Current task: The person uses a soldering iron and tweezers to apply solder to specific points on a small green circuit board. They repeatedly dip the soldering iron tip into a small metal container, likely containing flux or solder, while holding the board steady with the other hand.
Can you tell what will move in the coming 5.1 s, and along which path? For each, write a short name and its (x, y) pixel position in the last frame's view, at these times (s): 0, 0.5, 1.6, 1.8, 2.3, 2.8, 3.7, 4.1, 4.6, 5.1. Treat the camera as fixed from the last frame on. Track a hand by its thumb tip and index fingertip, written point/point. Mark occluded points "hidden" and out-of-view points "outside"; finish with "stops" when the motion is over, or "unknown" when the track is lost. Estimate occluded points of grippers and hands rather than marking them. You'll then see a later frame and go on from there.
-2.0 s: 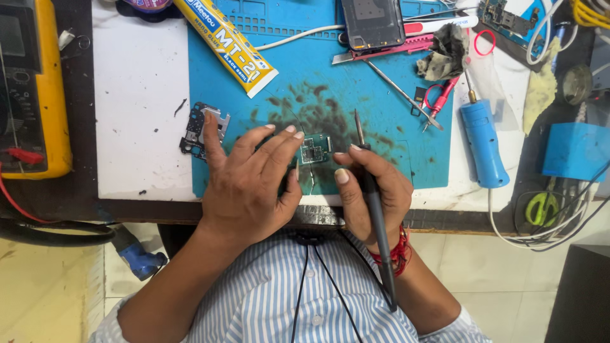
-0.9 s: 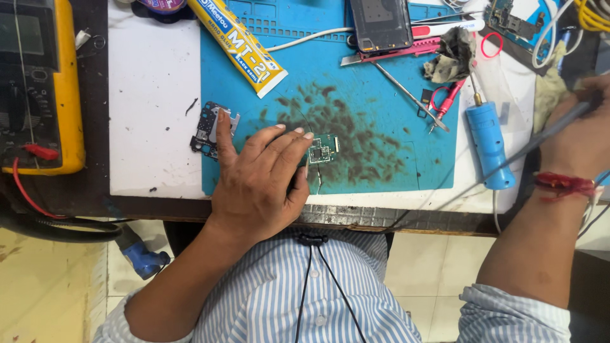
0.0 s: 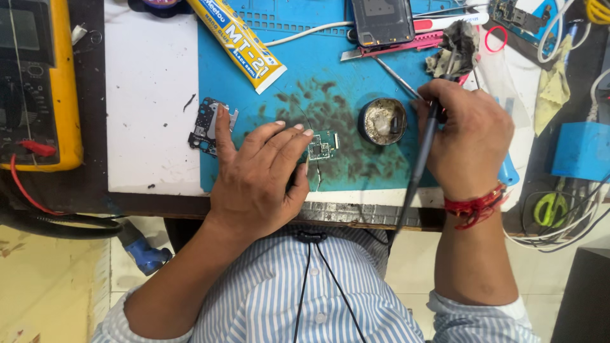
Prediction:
grey-handled soldering iron: (425, 148) (489, 136) (463, 130) (475, 125) (478, 140) (514, 161) (438, 167) (469, 161) (377, 210) (409, 213)
metal tweezers: (405, 86) (527, 56) (511, 80) (514, 73) (536, 93) (555, 119) (480, 132) (489, 123) (407, 212) (234, 146)
small green circuit board: (319, 146) (321, 144) (322, 143) (323, 145) (284, 152) stops
pink utility knife: (402, 45) (468, 18) (475, 1) stops
crumpled grey rag: (454, 52) (449, 54) (438, 42) stops
left hand: (302, 164)/(307, 133) (302, 164)/(307, 136) (305, 165)/(308, 144) (315, 164)/(316, 139) (435, 174)/(464, 63) (416, 160)/(458, 49) (382, 154)/(378, 88) (379, 157)/(372, 91) (347, 171)/(360, 144) (284, 147)/(281, 137)
right hand: (418, 99)/(426, 97) (471, 88)/(502, 80) (459, 78)/(465, 81) (462, 79)/(467, 77) (469, 97)/(493, 94) (529, 104)/(553, 110) (424, 118)/(449, 118) (451, 116)/(476, 117) (350, 169)/(373, 168) (395, 179)/(413, 162)

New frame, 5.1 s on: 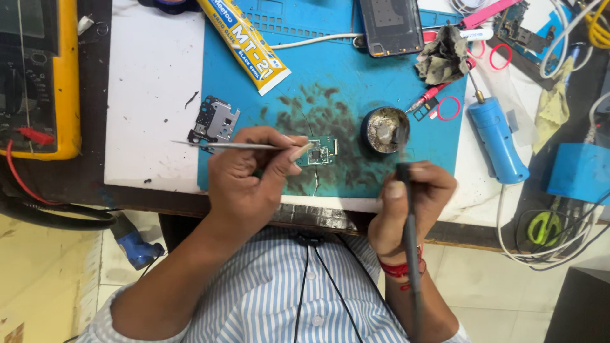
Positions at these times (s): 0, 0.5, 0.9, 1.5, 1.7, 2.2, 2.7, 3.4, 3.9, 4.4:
grey-handled soldering iron: (409, 219) (374, 212) (361, 213) stops
right hand: (398, 186)/(414, 171) (349, 177)/(362, 173) (335, 181)/(347, 177) stops

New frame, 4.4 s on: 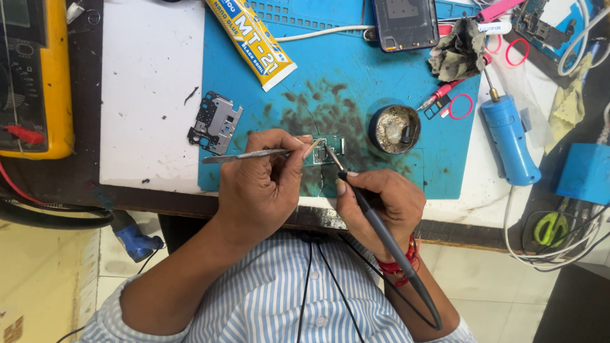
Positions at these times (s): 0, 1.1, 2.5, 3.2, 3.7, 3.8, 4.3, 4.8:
grey-handled soldering iron: (372, 217) (379, 191) (374, 219) stops
right hand: (342, 182)/(354, 178) (363, 176)/(394, 145) (347, 186)/(359, 183) stops

